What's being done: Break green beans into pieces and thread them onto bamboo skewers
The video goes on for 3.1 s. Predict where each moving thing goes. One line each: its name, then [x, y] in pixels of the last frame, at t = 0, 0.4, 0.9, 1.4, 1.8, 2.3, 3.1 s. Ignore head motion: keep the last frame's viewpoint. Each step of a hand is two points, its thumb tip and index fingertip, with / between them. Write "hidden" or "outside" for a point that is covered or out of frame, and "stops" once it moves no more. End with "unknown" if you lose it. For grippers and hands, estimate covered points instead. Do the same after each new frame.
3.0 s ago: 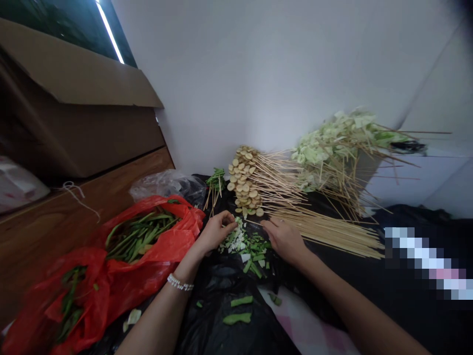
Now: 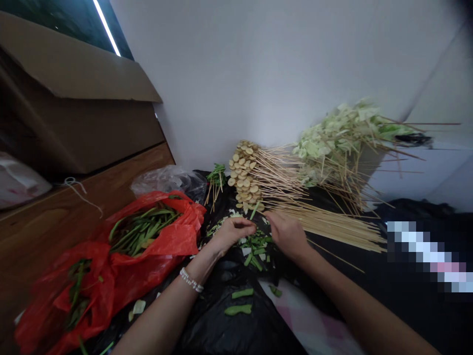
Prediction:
short green bean piece: [256, 263] [258, 262] [247, 220] [240, 209] [244, 211] [244, 212] [243, 217]
left hand: [257, 230]/[255, 227] [261, 268]/[263, 263] [250, 225]/[248, 223] [241, 213]/[238, 211] [245, 215]/[242, 212] [245, 216]/[241, 213] [241, 213]/[239, 212]

